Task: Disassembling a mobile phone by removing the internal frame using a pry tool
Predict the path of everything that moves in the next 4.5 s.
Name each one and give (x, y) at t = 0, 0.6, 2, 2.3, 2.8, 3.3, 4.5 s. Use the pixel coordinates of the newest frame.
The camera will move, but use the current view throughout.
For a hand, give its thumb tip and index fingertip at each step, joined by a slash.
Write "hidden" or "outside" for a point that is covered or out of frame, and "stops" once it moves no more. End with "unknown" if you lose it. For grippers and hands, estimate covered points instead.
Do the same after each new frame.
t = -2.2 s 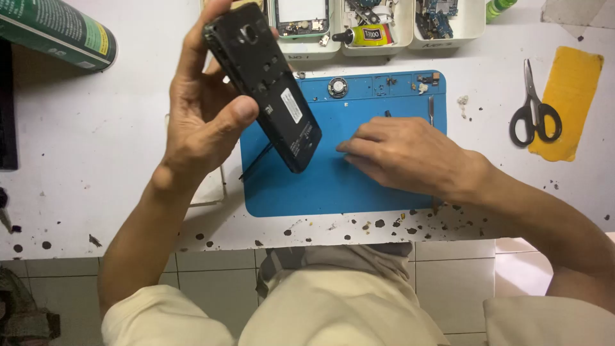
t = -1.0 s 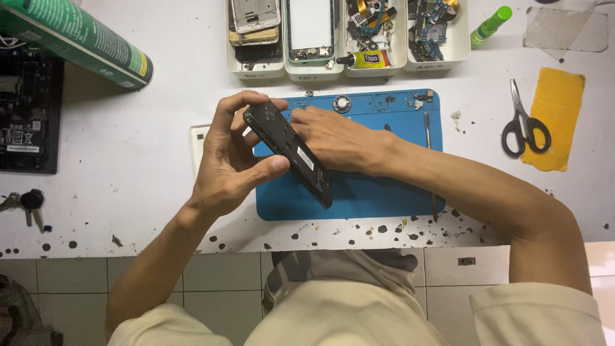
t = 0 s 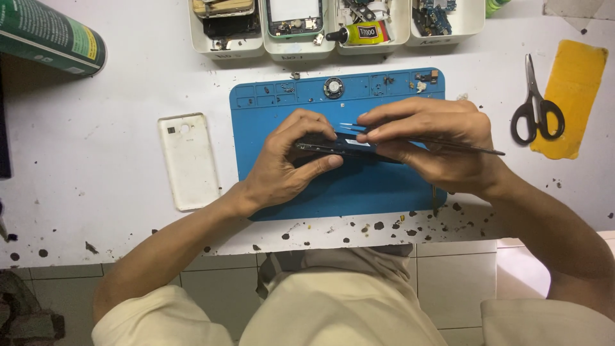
black smartphone body: (346, 148) (326, 139) (323, 140) (326, 139) (325, 139) (316, 139) (313, 141)
black tweezers (pry tool): (423, 139) (371, 156) (345, 173) (342, 178) (369, 148) (352, 157) (333, 164)
left hand: (339, 161)/(335, 139) (334, 152)/(328, 134) stops
right hand: (374, 151)/(369, 137) (340, 166)/(342, 159) (332, 168)/(324, 173) (333, 175)/(322, 177) (349, 158)/(351, 147) (329, 164)/(328, 159) (323, 161)/(319, 164)

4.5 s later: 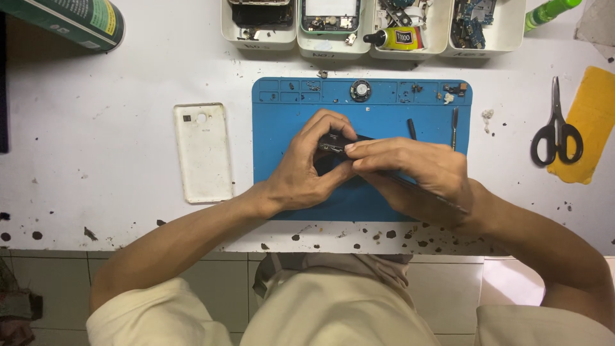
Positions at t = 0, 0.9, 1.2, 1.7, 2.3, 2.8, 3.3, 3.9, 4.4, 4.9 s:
black smartphone body: (340, 145) (341, 145) (349, 144) (340, 146) (349, 156) (360, 162) (367, 159) (366, 170) (366, 169) (372, 164)
black tweezers (pry tool): (402, 181) (384, 196) (374, 202) (397, 186) (425, 204) (454, 186) (464, 168) (490, 182) (483, 182) (479, 194)
left hand: (360, 161)/(354, 136) (358, 162)/(352, 138) (356, 159)/(352, 137) (360, 161)/(353, 136) (374, 175)/(342, 125) (371, 170)/(355, 139) (362, 164)/(360, 169) (381, 166)/(391, 164) (387, 159)/(405, 157) (394, 160)/(409, 152)
right hand: (355, 167)/(354, 171) (357, 175)/(343, 180) (344, 181)/(337, 182) (351, 170)/(348, 171) (369, 188)/(364, 196) (398, 184)/(406, 186) (418, 176)/(417, 169) (420, 179)/(424, 178) (423, 173)/(424, 175) (424, 179)/(427, 185)

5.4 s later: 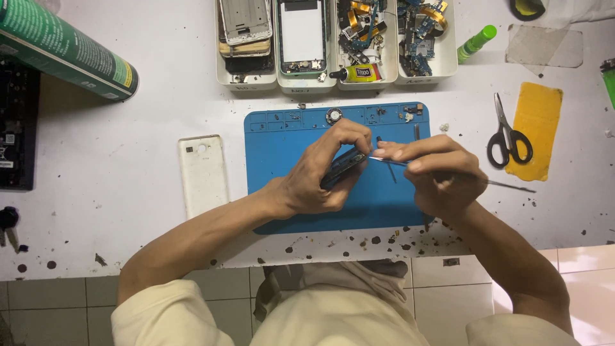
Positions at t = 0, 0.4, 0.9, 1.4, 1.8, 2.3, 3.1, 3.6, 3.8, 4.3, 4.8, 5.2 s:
black smartphone body: (344, 168) (355, 170) (360, 170) (361, 170) (359, 167) (360, 163) (365, 167) (363, 162) (357, 160) (355, 159) (361, 167) (358, 165)
black tweezers (pry tool): (453, 174) (470, 165) (476, 163) (452, 209) (442, 212) (464, 190) (431, 218) (493, 159) (467, 131) (467, 133) (477, 148) (469, 154)
left hand: (362, 157)/(369, 151) (361, 173)/(379, 148) (365, 174)/(383, 149) (367, 170)/(383, 151) (362, 169)/(382, 151) (375, 157)/(388, 150) (377, 167)/(396, 147) (379, 158)/(390, 147) (370, 158)/(391, 143) (366, 161)/(389, 148) (367, 169)/(391, 159) (368, 167)/(387, 161)
right hand: (405, 166)/(408, 171) (412, 169)/(411, 161) (413, 168)/(411, 161) (415, 186)/(394, 182) (410, 191)/(392, 187) (399, 167)/(398, 163) (404, 182)/(385, 191) (422, 160)/(428, 149) (391, 154)/(402, 127) (393, 159)/(406, 139) (407, 166)/(413, 155) (399, 167)/(402, 161)

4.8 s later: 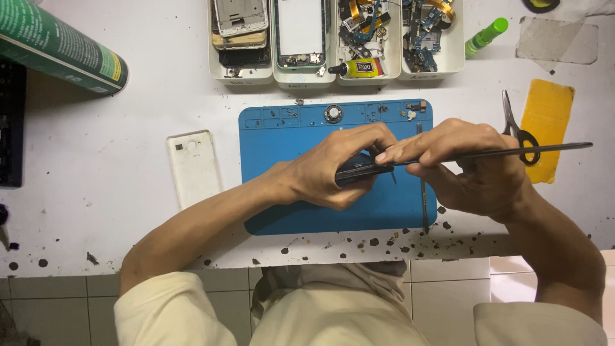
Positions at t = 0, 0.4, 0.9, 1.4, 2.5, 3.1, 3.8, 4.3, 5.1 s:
black smartphone body: (360, 170) (357, 169) (356, 167) (356, 166) (358, 167) (354, 166) (351, 169) (357, 175) (293, 168)
black tweezers (pry tool): (485, 155) (476, 161) (472, 179) (444, 227) (443, 223) (477, 179) (464, 179) (522, 141) (375, 158)
left hand: (366, 172)/(392, 163) (368, 170)/(387, 164) (369, 169)/(391, 164) (371, 168)/(393, 159) (371, 170)/(390, 157) (379, 167)/(392, 157) (380, 169)/(389, 165) (365, 185)/(393, 173) (273, 170)/(271, 170)
right hand: (409, 171)/(416, 160) (401, 172)/(403, 166) (404, 177)/(406, 178) (386, 197)/(386, 212) (397, 198)/(397, 194) (409, 176)/(422, 172) (388, 185)/(403, 172) (455, 147)/(460, 140) (382, 185)/(372, 150)

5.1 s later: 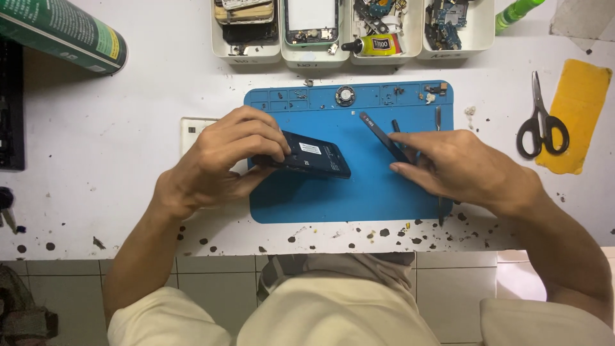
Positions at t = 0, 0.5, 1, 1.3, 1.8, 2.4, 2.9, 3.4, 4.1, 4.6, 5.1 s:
black smartphone body: (303, 156) (306, 155) (309, 165) (324, 159) (330, 139) (323, 152) (331, 163) (333, 163) (334, 163) (329, 166) (329, 165)
black tweezers (pry tool): (390, 145) (385, 149) (357, 132) (357, 132) (357, 132) (357, 132) (357, 132) (380, 142) (417, 58) (402, 95) (394, 116)
left hand: (282, 157)/(280, 158) (285, 163)/(284, 162) (305, 174)/(304, 162) (314, 175)/(300, 123) (313, 160)/(303, 113) (307, 144)/(299, 105) (340, 165)/(335, 106) (345, 172)/(340, 105) (344, 169)/(342, 109) (342, 175)/(338, 113) (346, 174)/(340, 114)
right hand: (397, 175)/(387, 137) (382, 172)/(387, 141) (344, 193)/(324, 149) (342, 207)/(330, 138) (331, 186)/(349, 127) (348, 186)/(348, 145) (366, 179)/(360, 148) (390, 152)/(388, 144) (370, 113)/(371, 89) (356, 135)/(359, 113) (351, 138)/(353, 125)

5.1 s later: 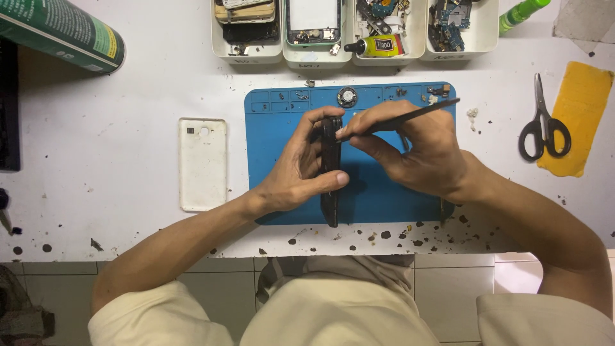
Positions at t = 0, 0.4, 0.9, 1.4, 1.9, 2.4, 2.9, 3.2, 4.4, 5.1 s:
black tweezers (pry tool): (399, 119) (389, 152) (404, 132) (404, 137) (409, 128) (401, 138) (404, 135) (405, 134) (405, 133) (402, 143)
left hand: (347, 176)/(342, 115) (348, 173)/(342, 112) (347, 173)/(332, 117) (346, 174)/(328, 123) (346, 172)/(326, 120) (346, 170)/(326, 122) (345, 172)/(326, 120) (346, 171)/(327, 119) (349, 180)/(330, 134) (352, 187)/(330, 133)
right hand: (353, 140)/(356, 127) (349, 154)/(350, 146) (350, 146)/(361, 130) (349, 148)/(363, 138) (351, 145)/(367, 129) (349, 155)/(360, 141) (349, 152)/(363, 140) (352, 153)/(364, 140) (353, 152)/(366, 138) (351, 164)/(359, 148)

